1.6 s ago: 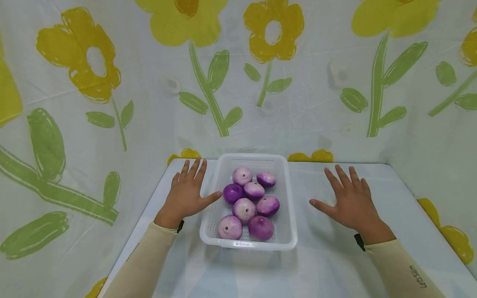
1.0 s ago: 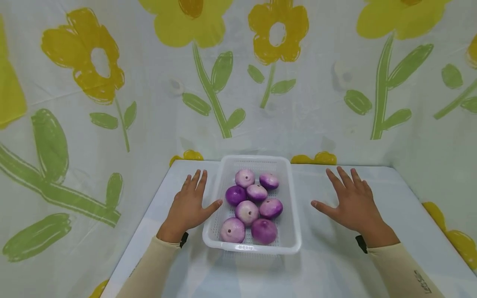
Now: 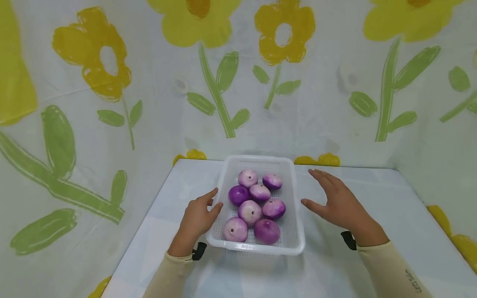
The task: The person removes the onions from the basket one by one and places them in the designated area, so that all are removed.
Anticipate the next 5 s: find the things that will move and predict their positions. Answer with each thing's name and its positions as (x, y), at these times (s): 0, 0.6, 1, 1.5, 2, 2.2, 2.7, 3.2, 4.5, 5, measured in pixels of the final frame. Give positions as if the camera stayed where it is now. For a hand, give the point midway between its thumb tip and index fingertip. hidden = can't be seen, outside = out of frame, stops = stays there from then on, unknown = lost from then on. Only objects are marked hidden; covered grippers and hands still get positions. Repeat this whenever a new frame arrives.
pinkish-purple onion: (274, 209) (274, 209) (274, 209) (274, 209) (272, 208) (271, 208) (271, 210) (271, 206) (302, 177) (309, 181)
right hand: (305, 188) (279, 196) (273, 201) (271, 205) (270, 213) (271, 215) (269, 215) (268, 211) (301, 179) (309, 182)

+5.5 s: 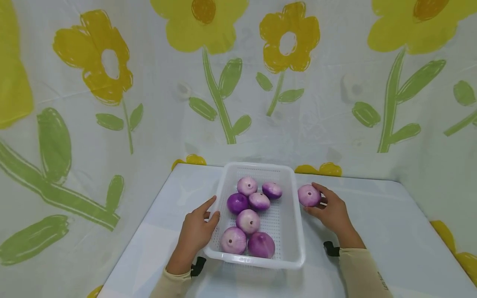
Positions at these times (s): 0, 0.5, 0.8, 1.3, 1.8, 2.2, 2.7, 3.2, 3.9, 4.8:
right hand: (309, 197) (305, 202) (305, 203) (305, 203) (305, 203) (306, 203) (306, 204) (313, 205) (283, 189) (247, 219)

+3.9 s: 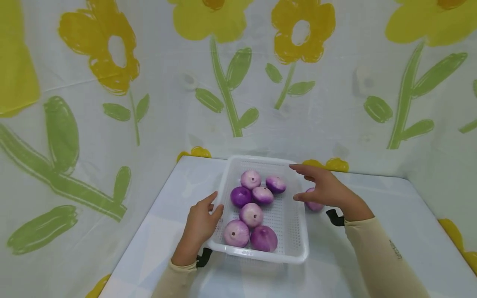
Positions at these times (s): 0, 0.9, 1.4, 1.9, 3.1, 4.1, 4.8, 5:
pale purple onion: (251, 215) (251, 215) (251, 215) (249, 215) (248, 214) (251, 213) (268, 204) (275, 200)
right hand: (291, 183) (253, 213) (251, 217) (246, 219) (245, 217) (252, 212) (272, 204) (279, 200)

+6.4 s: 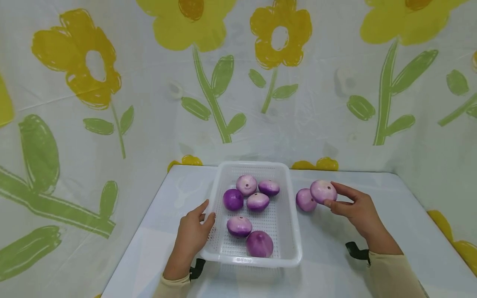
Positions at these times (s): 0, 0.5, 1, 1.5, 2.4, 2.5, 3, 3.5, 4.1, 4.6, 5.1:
pale purple onion: (323, 192) (329, 194) (330, 197) (329, 199) (327, 201) stops
right hand: (329, 193) (333, 195) (333, 198) (332, 200) (329, 202) (330, 202) (330, 202) (329, 203) (329, 203) (332, 202) (320, 186)

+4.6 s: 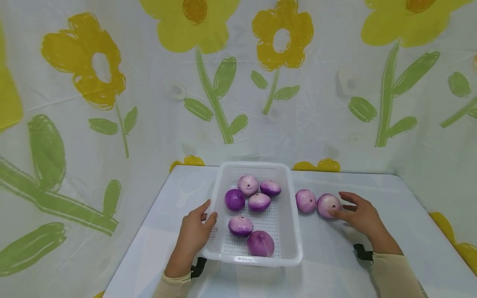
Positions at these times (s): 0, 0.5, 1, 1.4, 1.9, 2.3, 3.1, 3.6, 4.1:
pale purple onion: (241, 226) (241, 226) (241, 226) (241, 226) (241, 226) (239, 227) (240, 231) (242, 224) (244, 208)
right hand: (334, 203) (321, 187) (269, 198) (246, 225) (238, 232) (236, 232) (239, 237) (237, 229) (239, 213)

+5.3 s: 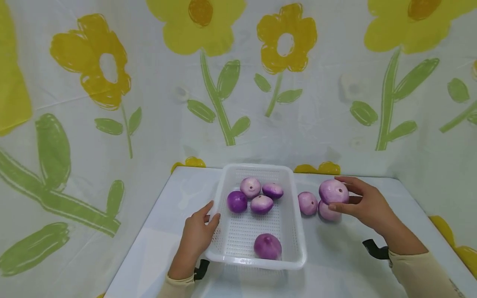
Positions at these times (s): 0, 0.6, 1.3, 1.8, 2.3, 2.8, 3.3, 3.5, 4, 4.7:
pale purple onion: (333, 193) (350, 201) (356, 209) (352, 210) (349, 211) stops
right hand: (333, 192) (350, 198) (355, 207) (351, 209) stops

